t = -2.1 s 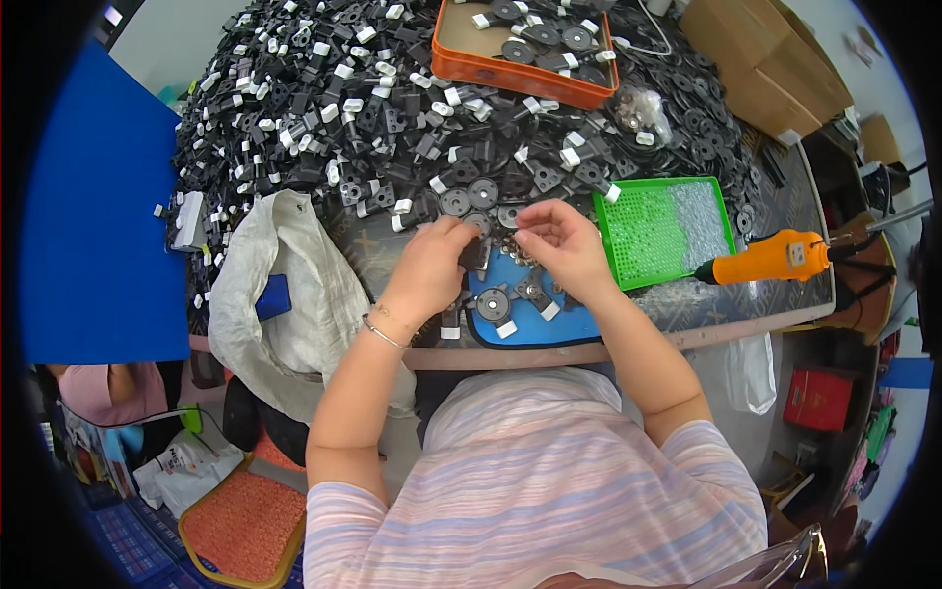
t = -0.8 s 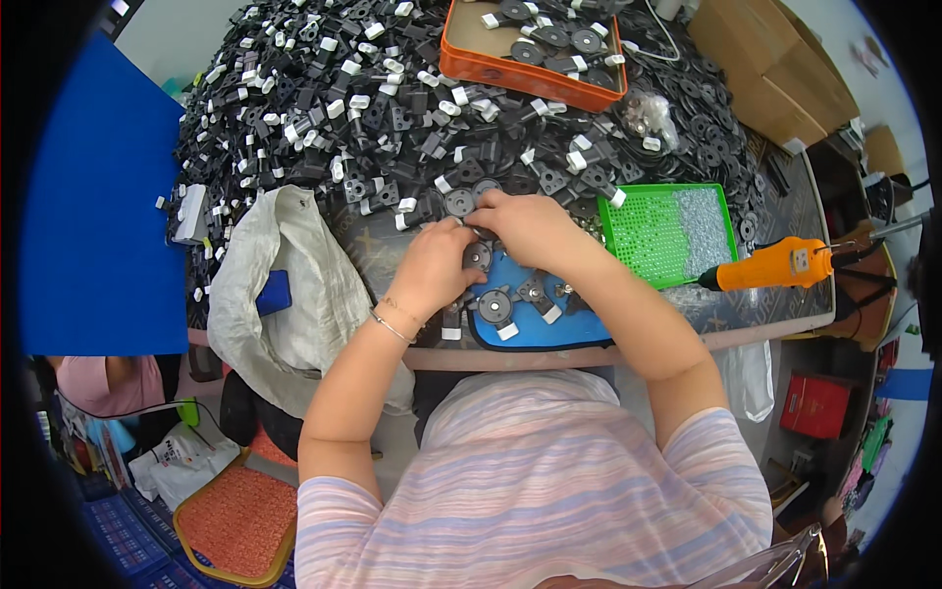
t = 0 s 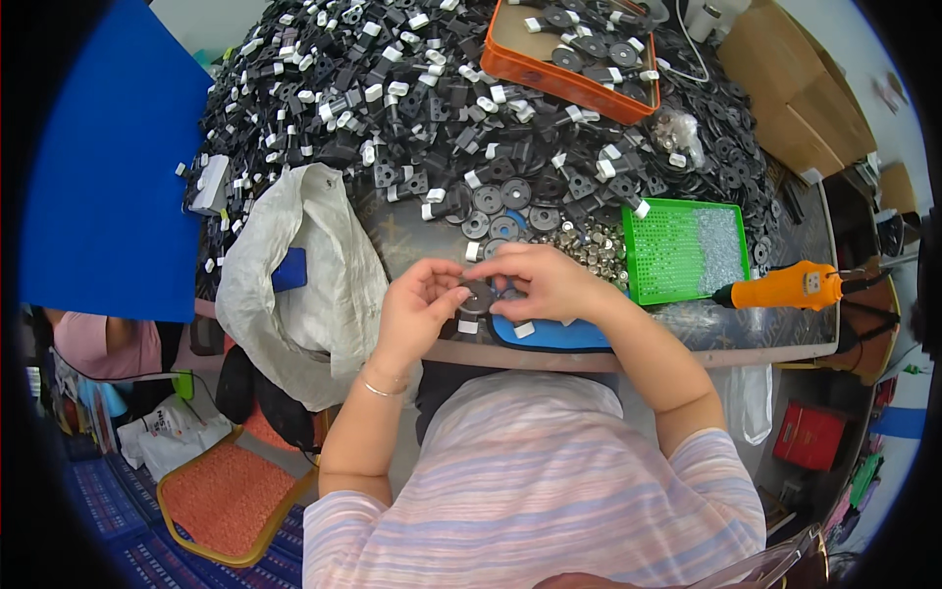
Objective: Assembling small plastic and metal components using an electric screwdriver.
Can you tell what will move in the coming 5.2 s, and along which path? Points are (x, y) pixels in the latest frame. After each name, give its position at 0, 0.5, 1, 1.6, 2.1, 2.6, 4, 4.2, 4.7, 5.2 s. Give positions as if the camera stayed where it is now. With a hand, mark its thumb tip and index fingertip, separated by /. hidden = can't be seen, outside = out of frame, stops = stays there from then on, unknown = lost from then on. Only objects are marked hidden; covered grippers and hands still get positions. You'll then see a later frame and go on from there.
black plastic disc: (503, 230) (503, 230) (503, 230) hidden hidden (506, 190) (546, 352) (548, 346) (556, 293) (556, 291)
left hand: (466, 292)/(461, 269) (455, 283)/(448, 282) (448, 293)/(438, 281) (455, 302)/(446, 292) (450, 304)/(442, 298) (458, 295)/(447, 285) (536, 356)/(534, 326) (541, 354)/(537, 325) (506, 307)/(495, 286) (504, 308)/(494, 288)
right hand: (502, 319)/(465, 282) (505, 299)/(493, 274) (504, 290)/(501, 270) (521, 221)/(501, 217) (513, 207)/(511, 206) (523, 180)/(527, 177) (545, 380)/(550, 335) (547, 369)/(553, 329) (550, 312)/(564, 278) (552, 309)/(563, 276)

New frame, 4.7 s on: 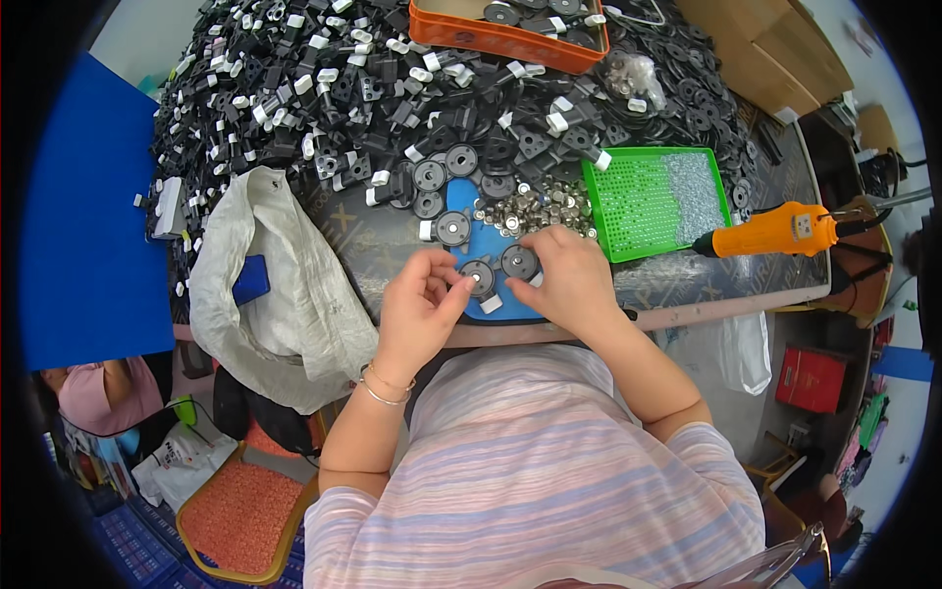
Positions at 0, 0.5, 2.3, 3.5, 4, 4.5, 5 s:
black plastic disc: (497, 184) (497, 184) (497, 184) (496, 185) (510, 210) (539, 246) (577, 261)
left hand: (469, 284)/(454, 264) (466, 285)/(454, 266) (468, 302)/(454, 285) (468, 308)/(455, 288) (487, 252)/(476, 232) (524, 245)/(528, 212) (531, 245)/(522, 217)
right hand: (517, 283)/(528, 245) (519, 280)/(527, 243) (526, 278)/(532, 238) (525, 202)/(509, 179) (520, 211)/(522, 183) (556, 278)/(522, 232) (577, 284)/(591, 248)

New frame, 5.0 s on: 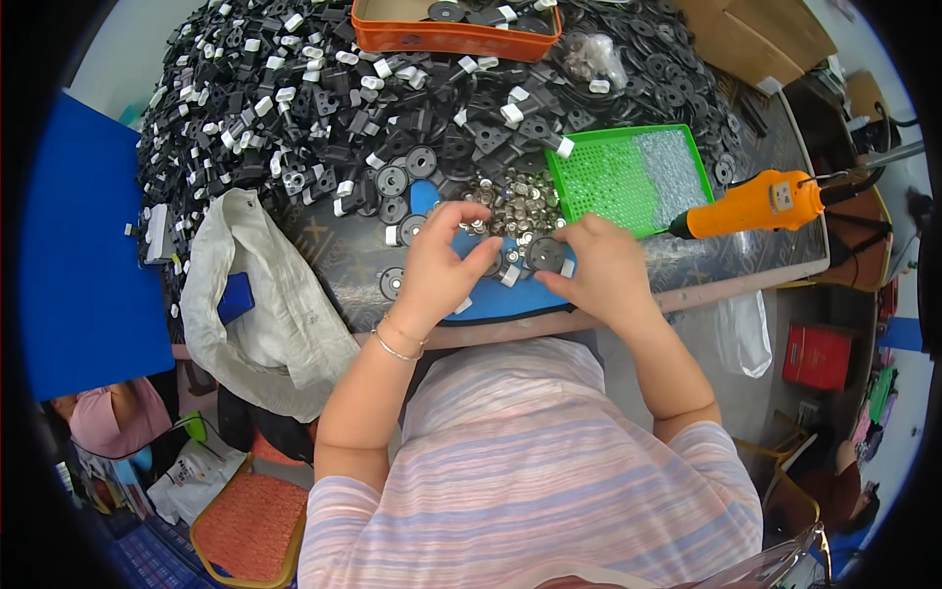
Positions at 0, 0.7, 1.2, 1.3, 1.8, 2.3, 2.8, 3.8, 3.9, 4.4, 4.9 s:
orange electric screwdriver: (754, 206) (754, 206) (752, 206) (764, 214) (702, 189) hidden hidden (736, 218) (734, 235) (685, 258) (665, 261)
left hand: (495, 242)/(485, 214) (506, 265)/(499, 234) (536, 281)/(542, 244) (536, 282)/(542, 245) (537, 285)/(543, 247) (549, 292)/(547, 255) stops
right hand: (550, 278)/(562, 239) (557, 285)/(579, 253) (704, 202)/(734, 170) (714, 199)/(744, 170) (653, 178)/(674, 159) unknown

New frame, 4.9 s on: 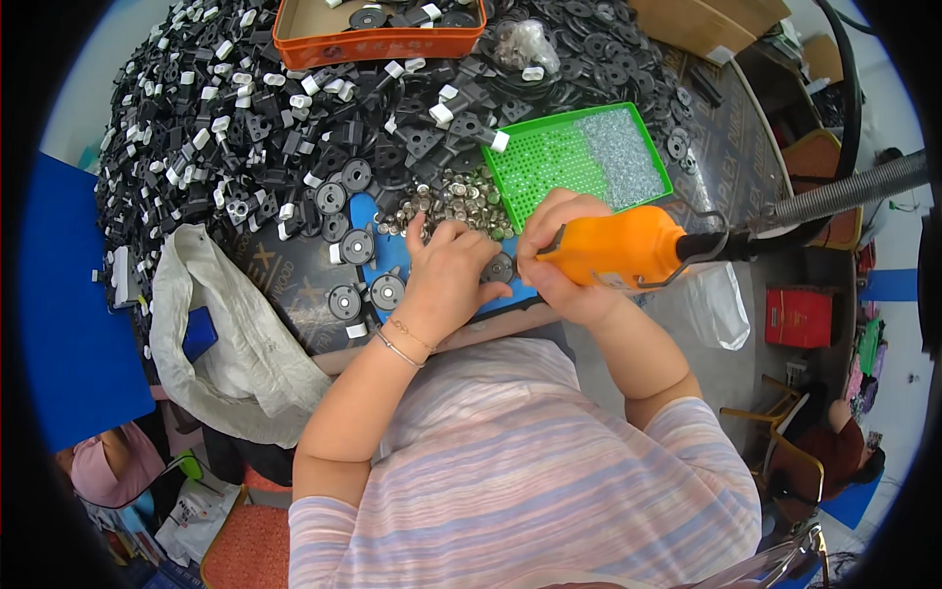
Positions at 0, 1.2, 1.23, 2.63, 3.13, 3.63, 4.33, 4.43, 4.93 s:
orange electric screwdriver: (611, 249) (649, 199) (648, 200) (599, 237) (650, 223) (644, 179) (646, 247) (616, 268) (593, 276)
right hand: (519, 268)/(538, 237) (580, 202)/(602, 175) (580, 200)/(601, 175) (498, 260)/(516, 232) (606, 287)/(589, 229) (576, 180)/(596, 155) (566, 280)/(571, 233) (525, 301)/(538, 256) (502, 301)/(510, 272)

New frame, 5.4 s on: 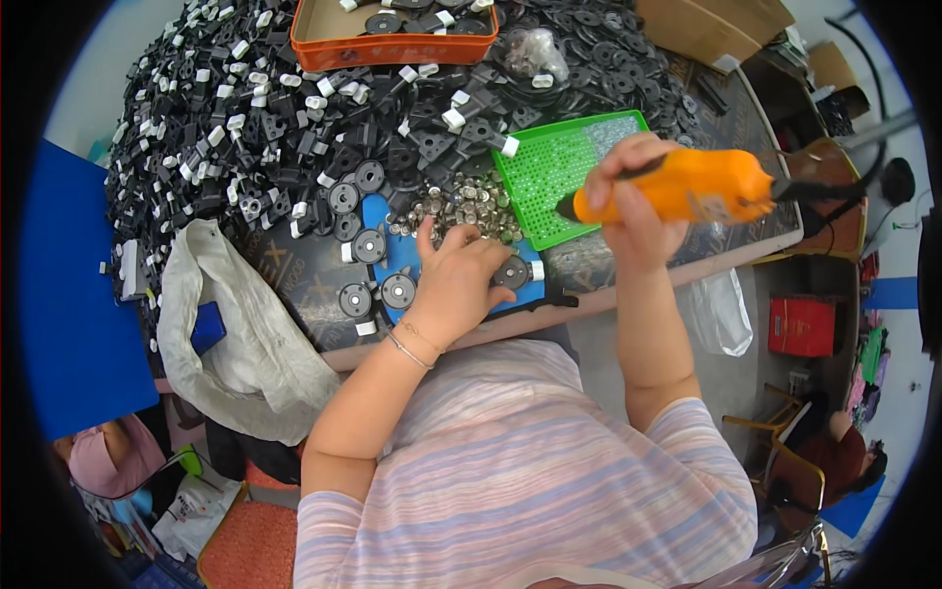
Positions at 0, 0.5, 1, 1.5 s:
orange electric screwdriver: (677, 188) (642, 167) (645, 164) (666, 191)
right hand: (614, 189)/(628, 160) (586, 164)/(601, 144) (590, 159)/(607, 142) (614, 201)/(620, 164)

